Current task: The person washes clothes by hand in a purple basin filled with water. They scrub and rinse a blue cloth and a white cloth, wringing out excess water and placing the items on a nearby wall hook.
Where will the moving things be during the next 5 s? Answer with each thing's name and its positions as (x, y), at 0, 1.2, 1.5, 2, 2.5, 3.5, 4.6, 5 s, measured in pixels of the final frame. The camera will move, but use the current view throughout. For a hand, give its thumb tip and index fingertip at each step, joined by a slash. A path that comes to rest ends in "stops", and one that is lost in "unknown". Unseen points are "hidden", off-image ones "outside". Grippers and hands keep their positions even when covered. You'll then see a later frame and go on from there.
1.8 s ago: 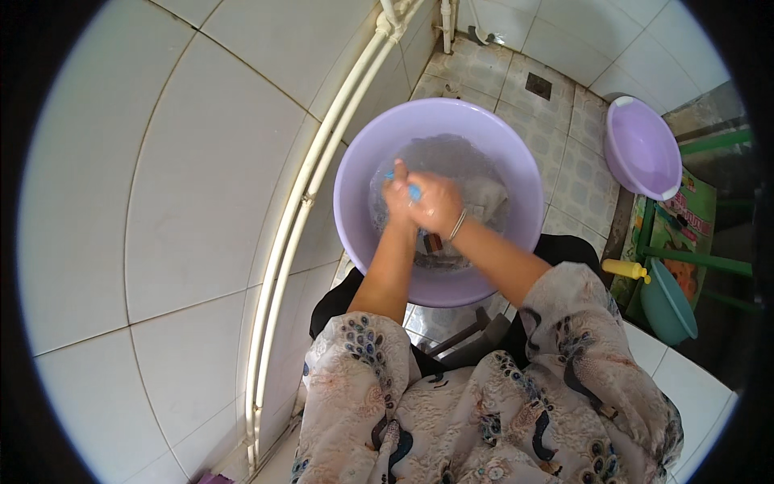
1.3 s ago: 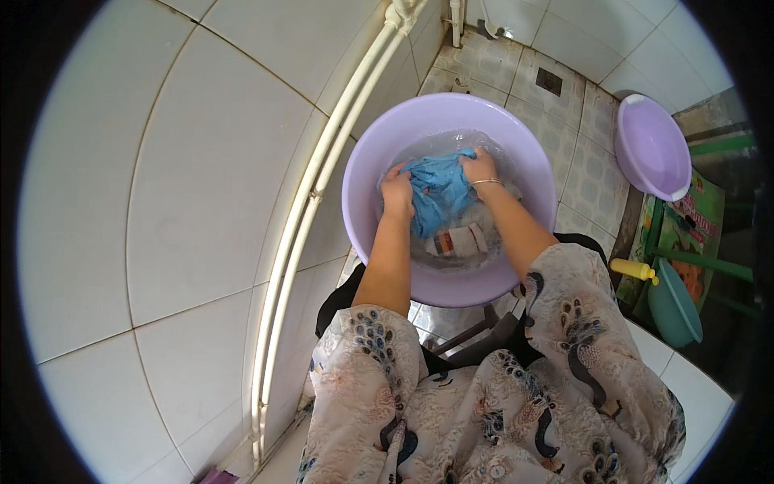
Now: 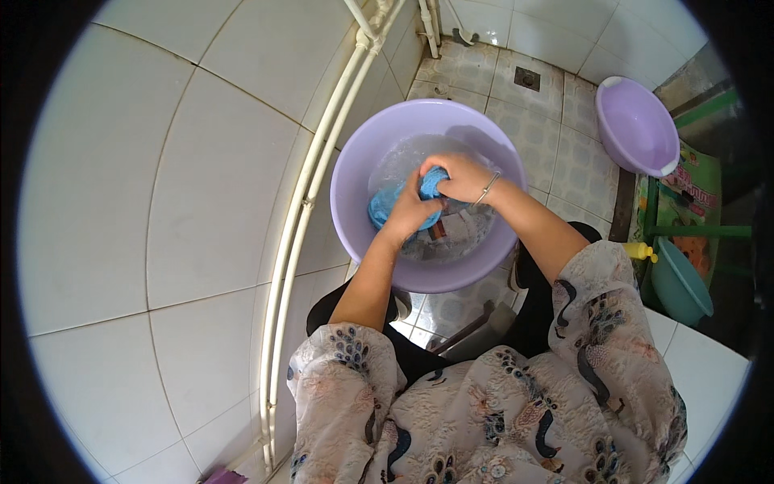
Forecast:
blue cloth: (415, 196) (405, 181) (410, 183) (411, 211) (399, 183) (399, 199) (394, 182) (408, 190)
left hand: (441, 203)/(430, 172) (387, 163)/(402, 164) (396, 167)/(397, 168) (395, 226)/(399, 208) (385, 180)/(380, 168) (417, 163)/(426, 170) (390, 161)/(413, 162) (396, 173)/(389, 167)
right hand: (438, 181)/(429, 175) (391, 183)/(400, 182) (433, 142)/(442, 142) (453, 198)/(443, 192) (434, 163)/(432, 142) (419, 152)/(428, 161) (386, 180)/(397, 184) (426, 168)/(428, 153)

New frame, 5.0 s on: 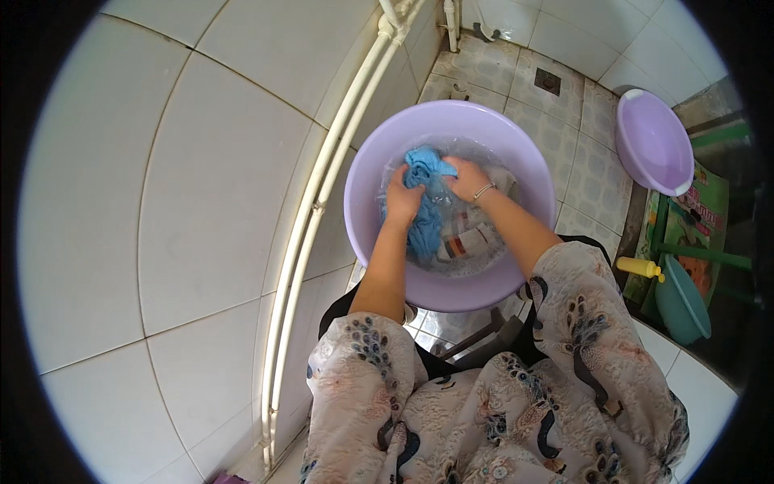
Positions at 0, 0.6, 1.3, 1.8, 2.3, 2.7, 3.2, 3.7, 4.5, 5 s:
blue cloth: (426, 194) (428, 193) (430, 199) (434, 193) (431, 192) (439, 182) (456, 188) (456, 190) (461, 187) (462, 199)
left hand: (414, 175)/(406, 167) (424, 158)/(436, 169) (419, 183)/(409, 169) (424, 157)/(437, 159) (413, 160)/(411, 163) (434, 194)/(417, 175) (430, 207)/(422, 191) (452, 214)/(451, 183) (443, 207)/(441, 195) (445, 210)/(438, 170)
right hand: (447, 172)/(449, 155) (442, 162)/(452, 168) (453, 171)/(450, 159) (439, 172)/(447, 177) (453, 144)/(462, 149) (469, 175)/(476, 165) (508, 187)/(509, 174) (477, 190)/(468, 168) (480, 202)/(484, 181) (463, 160)/(466, 132)

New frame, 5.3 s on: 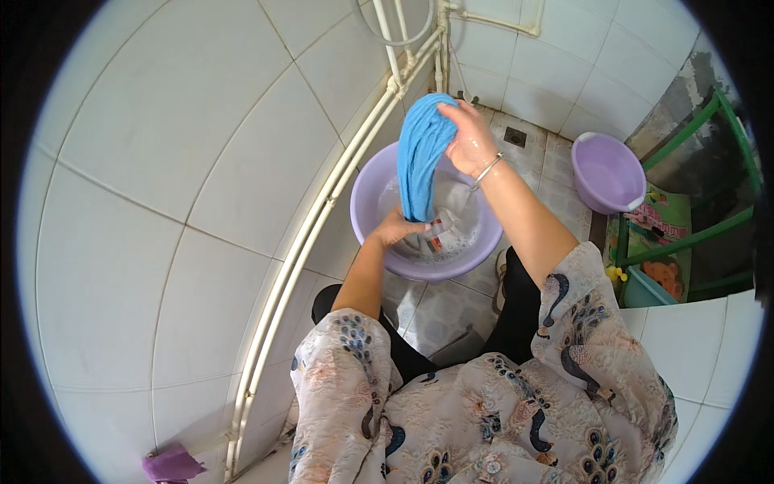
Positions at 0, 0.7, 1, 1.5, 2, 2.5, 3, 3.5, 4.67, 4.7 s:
blue cloth: (420, 151) (428, 203) (429, 200) (430, 199) (421, 212) (425, 210) (425, 195) (430, 206) (437, 214) (440, 212)
left hand: (427, 225)/(418, 203) (400, 233)/(396, 217) (402, 226)/(398, 222) (393, 209)/(394, 204) (393, 207)/(399, 214) (415, 215)/(399, 208) (414, 192)/(417, 176) (407, 210)/(411, 196) (426, 231)/(428, 199) (427, 230)/(429, 198)
right hand: (440, 106)/(436, 105) (463, 194)/(459, 180) (464, 177)/(462, 170) (473, 170)/(474, 165) (444, 180)/(448, 176) (441, 211)/(439, 192) (431, 219)/(434, 169) (445, 210)/(438, 197) (451, 222)/(448, 216) (452, 220)/(447, 214)

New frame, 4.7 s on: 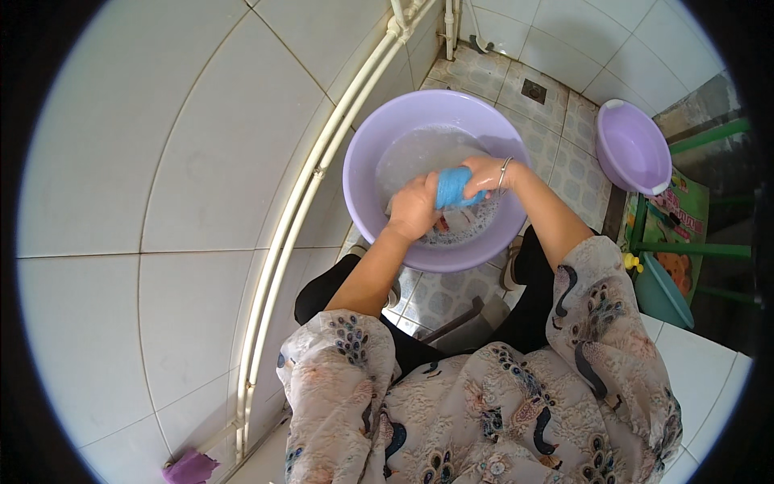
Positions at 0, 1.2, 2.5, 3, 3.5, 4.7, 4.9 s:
blue cloth: (452, 188) (446, 192) (439, 216) (445, 200) (456, 198) (402, 132) (445, 155)
left hand: (436, 209)/(439, 171) (441, 212)/(435, 190) (450, 233)/(450, 217) (443, 221)/(434, 192) (450, 216)/(444, 194) (403, 152)/(383, 131) (434, 182)/(419, 137)
right hand: (466, 199)/(460, 188) (458, 205)/(453, 189) (452, 219)/(435, 187) (466, 204)/(456, 191) (472, 212)/(466, 201) (481, 148)/(477, 135) (471, 144)/(457, 145)

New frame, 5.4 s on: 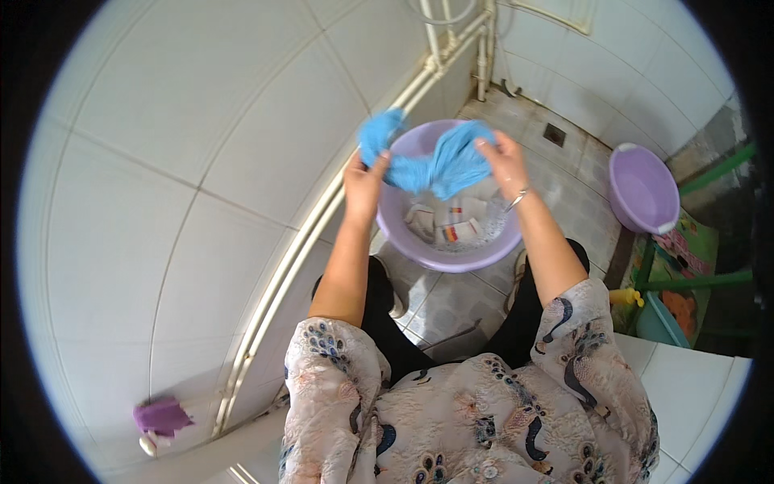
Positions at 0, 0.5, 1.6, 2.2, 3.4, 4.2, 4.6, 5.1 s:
blue cloth: (426, 165) (417, 137) (415, 101) (393, 83) (356, 215) (252, 255) (176, 409) (160, 441)
left hand: (389, 156)/(387, 151) (373, 124)/(379, 125) (382, 82)/(410, 94) (292, 65)/(300, 54) (235, 179)/(288, 150) (195, 266)/(183, 240) (179, 427)/(170, 421) (129, 444)/(127, 443)
right hand: (473, 148)/(469, 141) (480, 136)/(475, 117) (436, 16)/(403, 43) (517, 2)/outside (475, 114)/(441, 111) (291, 138)/(303, 103) (173, 323)/(166, 315) (139, 403)/(144, 390)

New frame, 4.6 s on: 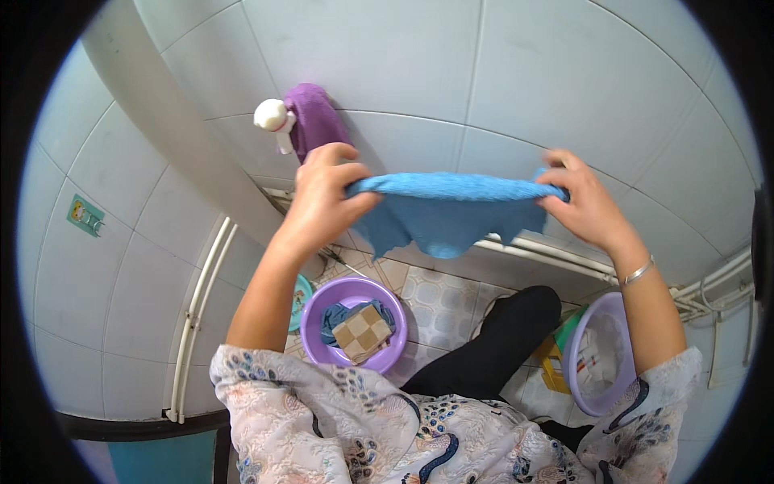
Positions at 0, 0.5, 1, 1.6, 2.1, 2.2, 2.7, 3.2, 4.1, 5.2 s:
blue cloth: (450, 208) (286, 149) (308, 148) (308, 148) (308, 148) (308, 148) (308, 148) (308, 148) hidden hidden
white cloth with colored stripes: (593, 361) hidden hidden (584, 359) (586, 350) (596, 356) (600, 355) (587, 343) stops
left hand: (373, 196)/(372, 178) (240, 93)/(234, 89) (293, 168)/(291, 157) (577, 349)/(586, 343) (583, 329)/(580, 323) (599, 335)/(591, 334) (607, 323)/(607, 322) (593, 327)/(594, 325) (599, 323)/(597, 327) (602, 325)/(600, 327)
right hand: (550, 198)/(550, 184) (347, 115)/(361, 119) (551, 234)/(547, 236) (587, 372)/(595, 358) (604, 356)/(598, 360) (612, 354)/(605, 357) (604, 377)/(609, 376) (590, 353)/(589, 358) (611, 336)/(609, 333) (606, 344)/(608, 341)

